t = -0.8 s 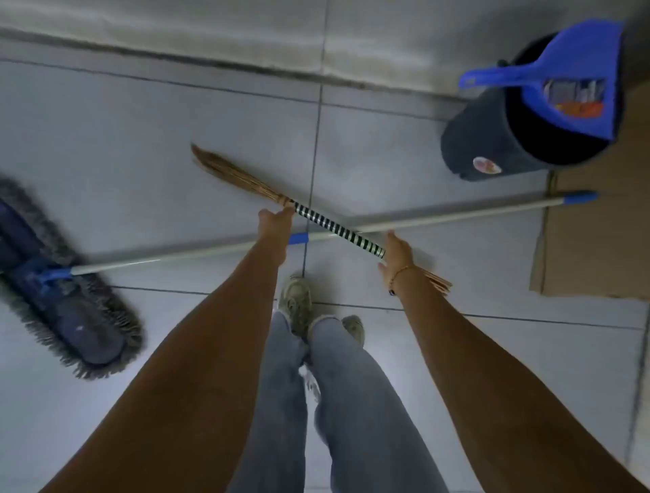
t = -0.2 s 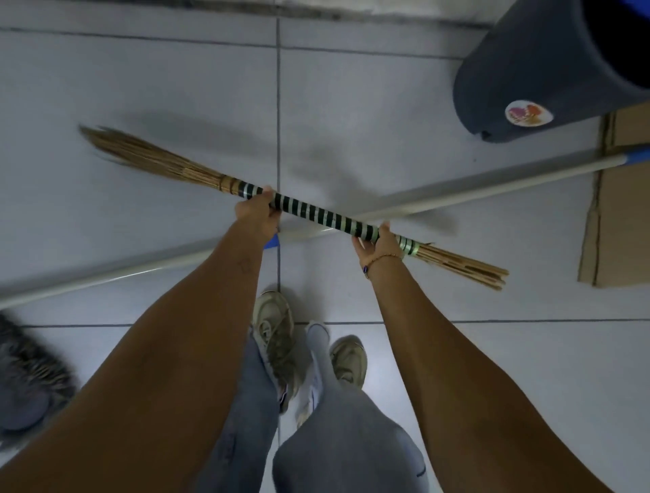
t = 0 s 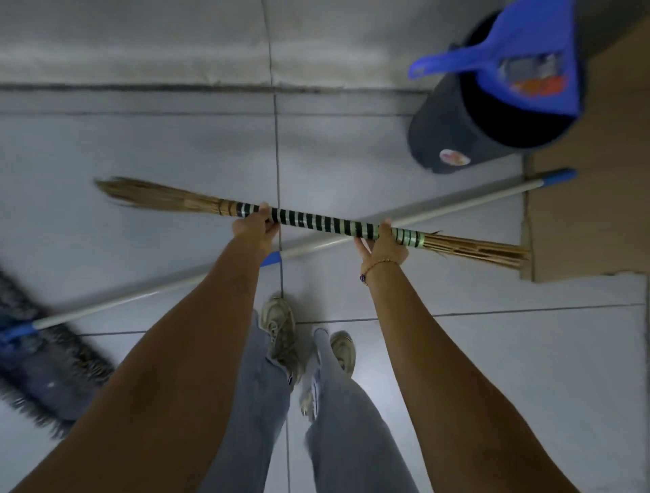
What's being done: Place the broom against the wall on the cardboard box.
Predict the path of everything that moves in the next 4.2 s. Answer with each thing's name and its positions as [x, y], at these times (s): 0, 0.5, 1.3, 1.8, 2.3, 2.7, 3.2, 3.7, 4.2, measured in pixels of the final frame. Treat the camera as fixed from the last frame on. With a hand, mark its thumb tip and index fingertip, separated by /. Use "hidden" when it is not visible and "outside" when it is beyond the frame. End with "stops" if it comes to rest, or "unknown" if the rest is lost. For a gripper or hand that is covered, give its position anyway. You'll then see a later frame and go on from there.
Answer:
stick broom with green-and-black striped grip: [310, 221] outside hidden outside outside outside outside outside outside
left hand: [270, 204]/[265, 213] [336, 112]/[311, 24] unknown

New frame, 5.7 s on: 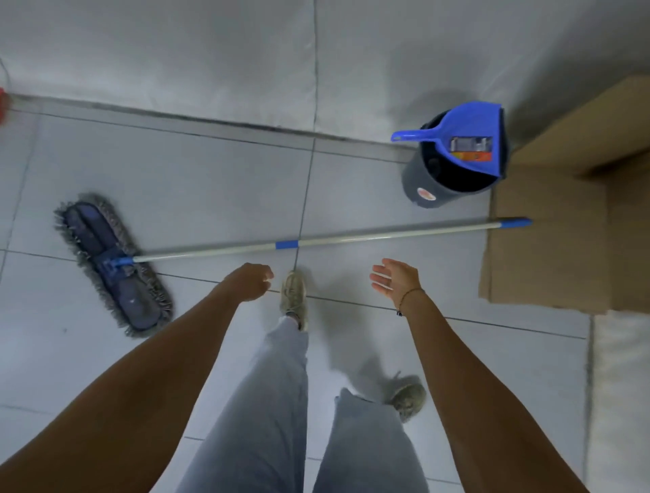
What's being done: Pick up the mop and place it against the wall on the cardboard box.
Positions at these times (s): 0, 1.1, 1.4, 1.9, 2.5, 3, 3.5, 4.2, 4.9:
blue flat mop with long white handle: [286, 245] [280, 221] [283, 114] [406, 28] outside outside outside outside outside
left hand: [267, 282]/[269, 275] [266, 231]/[265, 227] [279, 150]/[273, 142] [395, 112]/[391, 101] outside outside outside outside outside
right hand: [383, 265]/[380, 265] [349, 201]/[357, 200] outside unknown

